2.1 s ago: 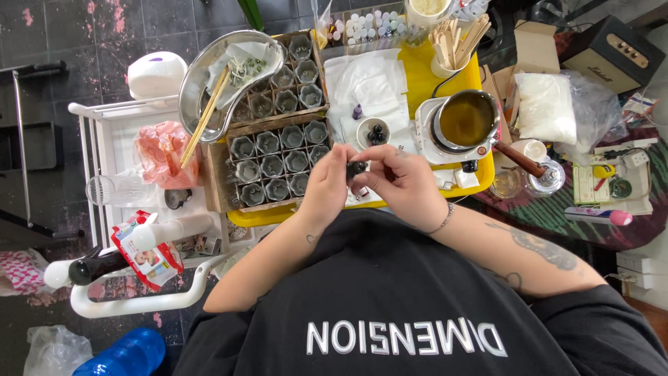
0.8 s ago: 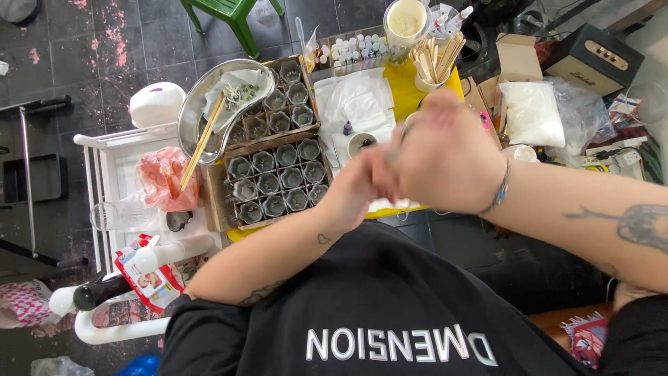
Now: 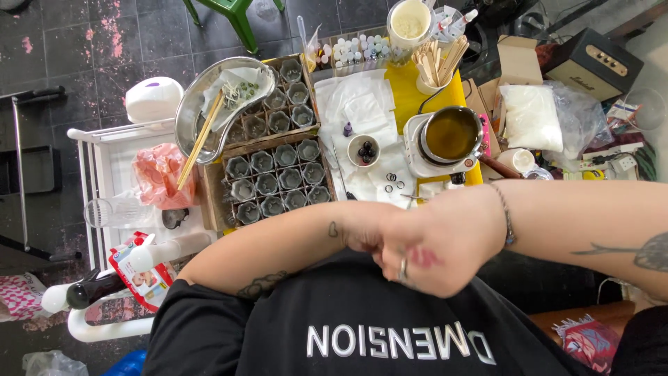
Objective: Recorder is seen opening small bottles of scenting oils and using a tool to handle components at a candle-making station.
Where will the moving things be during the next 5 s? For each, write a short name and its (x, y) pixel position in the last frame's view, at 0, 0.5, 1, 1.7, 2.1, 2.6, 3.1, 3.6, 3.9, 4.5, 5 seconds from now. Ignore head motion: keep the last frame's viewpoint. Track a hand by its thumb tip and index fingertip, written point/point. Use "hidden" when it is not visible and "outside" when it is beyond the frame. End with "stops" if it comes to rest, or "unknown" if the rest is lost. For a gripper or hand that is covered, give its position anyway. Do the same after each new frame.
small blue-tipped dropper bottle: hidden (384, 187) (384, 186) (381, 180) (379, 189) (325, 185) (321, 190) (323, 193) (335, 197) (346, 202) (351, 204)
small metal scissors: hidden hidden hidden hidden hidden hidden hidden (417, 182) (428, 193) (435, 209) (440, 220)
left hand: (415, 248)/(429, 249) (393, 159)/(415, 170) (388, 161)/(403, 172) (372, 143)/(393, 181) (360, 160)/(398, 182) (299, 164)/(327, 200) (296, 176)/(329, 201) (302, 189)/(329, 193) (326, 205)/(329, 190) (344, 212)/(341, 194) (351, 215)/(352, 199)
right hand: (409, 187)/(418, 195) (395, 209)/(416, 173) (392, 222)/(396, 162) (403, 201)/(401, 168) (392, 201)/(391, 178) (396, 188)/(409, 191) (393, 193)/(391, 182) (398, 186)/(409, 189) (420, 198)/(424, 210) (429, 208)/(449, 206) (435, 222)/(460, 209)

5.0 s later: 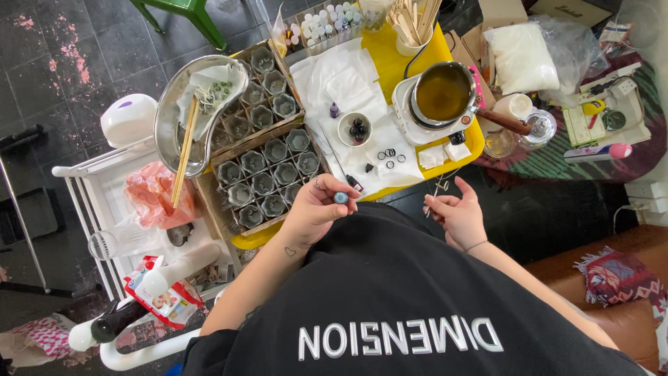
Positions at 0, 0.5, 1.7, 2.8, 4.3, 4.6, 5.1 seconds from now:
small blue-tipped dropper bottle: (340, 198) (340, 170) (380, 198) (387, 217) (366, 190) (373, 186) (390, 244)
small metal scissors: (435, 195) (407, 163) (453, 144) (440, 193) (422, 176) (424, 173) (429, 244)
left hand: (342, 209)/(341, 193) (352, 182)/(342, 166) (382, 203)/(396, 197) (394, 229)/(402, 220) (380, 180)/(371, 171) (380, 194)/(381, 178) (375, 226)/(375, 263)
right hand: (431, 198)/(454, 181) (403, 187)/(435, 176) (450, 150)/(449, 141) (429, 201)/(435, 189) (401, 178)/(411, 172) (406, 175)/(413, 169) (413, 260)/(419, 236)

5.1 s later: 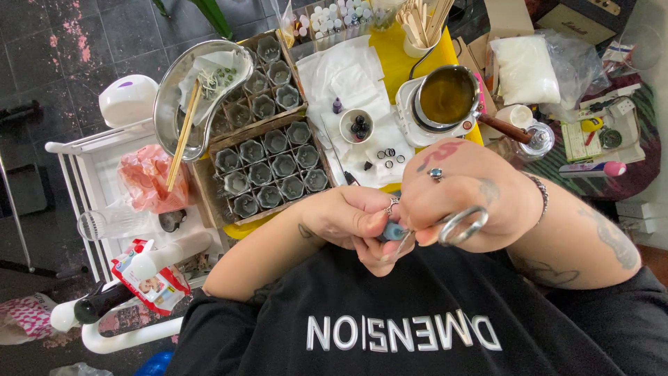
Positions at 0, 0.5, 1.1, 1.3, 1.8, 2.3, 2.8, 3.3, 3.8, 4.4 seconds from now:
small blue-tipped dropper bottle: (391, 231) (382, 160) (379, 189) (374, 190) (366, 189) (353, 181) (324, 188) (311, 197) (326, 194) (347, 197)
black cap of blue bottle: (367, 165) (367, 165) (367, 165) (367, 165) (367, 165) (367, 165) (367, 165) hidden hidden (355, 189)
small metal scissors: (433, 229) hidden (467, 165) (446, 183) (424, 175) (414, 169) stops
left hand: (378, 213)/(376, 250) (393, 171)/(398, 152) (383, 198)/(396, 187) (378, 202)/(390, 191) (362, 208)/(385, 184) (351, 194)/(357, 171) (300, 179)/(337, 192) (292, 193)/(321, 194) (307, 198)/(330, 187) (332, 198)/(352, 191)
right hand: (416, 245)/(423, 220) (431, 140)/(439, 134) (477, 157)/(467, 157) (461, 168)/(451, 172) (431, 168)/(424, 169) (426, 173)/(422, 171) (392, 174)/(398, 175) (379, 171)/(367, 169) (376, 165)/(366, 157) (365, 195)/(355, 181)

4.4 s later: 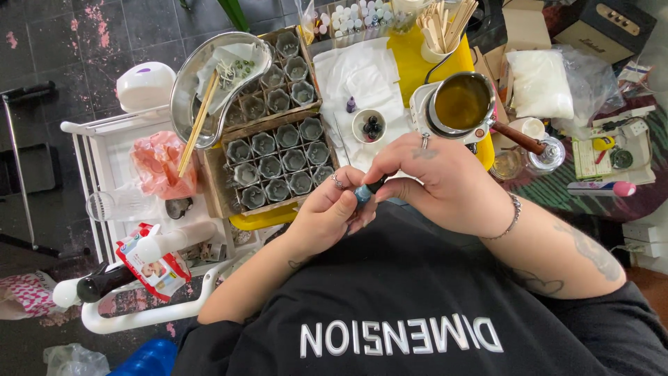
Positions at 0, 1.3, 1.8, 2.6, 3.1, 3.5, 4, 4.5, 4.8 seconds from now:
small blue-tipped dropper bottle: (362, 194) (371, 185) (375, 173) hidden hidden hidden hidden hidden hidden
black cap of blue bottle: (375, 186) (384, 184) (379, 172) hidden hidden hidden hidden hidden hidden
small red-tipped dropper bottle: (365, 182) (365, 182) (365, 182) (365, 182) (371, 178) (375, 176) (382, 177) hidden hidden
left hand: (347, 193)/(367, 188) (363, 179)/(372, 177) (370, 169)/(378, 164) (329, 174)/(329, 168) (376, 179)/(364, 166) (367, 184)/(360, 163) (391, 186)/(383, 160) (365, 153)/(372, 167) (386, 180)/(376, 191)
right hand: (383, 193)/(375, 178) (381, 197)/(388, 171) (380, 169)/(390, 165) (361, 122)/(374, 109) (403, 192)/(414, 190) (419, 191)/(424, 191) (383, 168)/(391, 172) (365, 165)/(384, 169) (395, 196)/(399, 184)

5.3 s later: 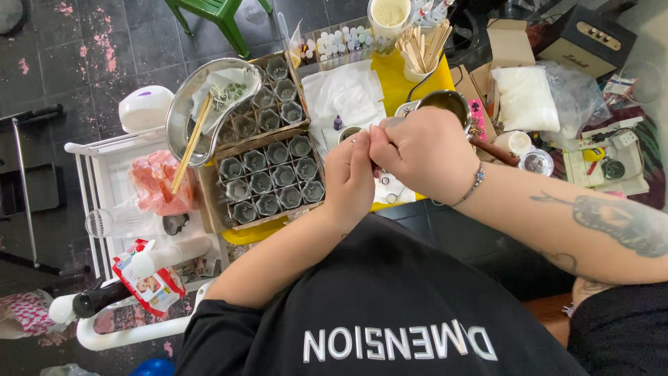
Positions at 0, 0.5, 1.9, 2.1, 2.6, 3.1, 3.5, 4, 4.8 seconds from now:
small red-tipped dropper bottle: hidden hidden hidden (379, 187) (376, 188) (379, 187) (379, 193) (362, 187) (339, 191)
black cap of red bottle: hidden hidden hidden (390, 186) (389, 185) (387, 184) (397, 180) (409, 175) (370, 176)
left hand: (365, 139)/(383, 162) (385, 181)/(389, 196) (391, 166)/(392, 184) (391, 167)/(392, 185) (385, 160)/(382, 191) (360, 157)/(392, 185) (360, 161)/(388, 192) (348, 160)/(370, 194) (320, 181)/(345, 194)
right hand: (371, 137)/(384, 154) (382, 203)/(392, 191) (400, 207)/(378, 191) (386, 234)/(399, 163) (411, 198)/(402, 192) (375, 203)/(382, 180) (378, 213)/(379, 180) (403, 192)/(408, 169) (365, 186)/(369, 171)

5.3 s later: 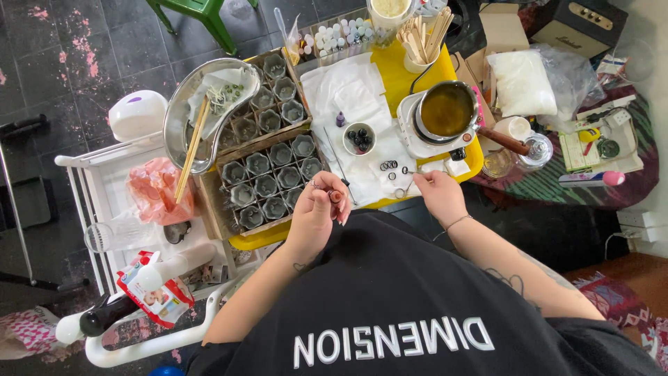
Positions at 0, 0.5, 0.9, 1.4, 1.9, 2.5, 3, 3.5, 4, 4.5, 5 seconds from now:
small metal scissors: (413, 180) (415, 175) (419, 179) (413, 174) (419, 169) (433, 155) (381, 188) (383, 188) (394, 171) (439, 174) (406, 191)
small red-tipped dropper bottle: (335, 196) (339, 199) (336, 201) (336, 203) (337, 206) (349, 203) (325, 146) (346, 143) (331, 136) (365, 200) (377, 218)
left hand: (315, 192)/(340, 194) (324, 200)/(343, 196) (321, 199)/(341, 197) (319, 199)/(340, 198) (317, 201)/(341, 200) (341, 210)/(357, 198) (351, 156)/(337, 146) (384, 156)/(357, 144) (360, 148)/(340, 138) (353, 194)/(366, 186) (364, 201)/(374, 209)
right hand: (415, 176)/(421, 182) (408, 178)/(417, 181) (416, 180)/(418, 187) (402, 182)/(409, 186) (411, 175)/(419, 184) (424, 174)/(437, 174) (397, 208)/(404, 207) (387, 196)/(388, 191) (389, 187)/(387, 187) (438, 186)/(441, 182) (418, 219)/(421, 201)

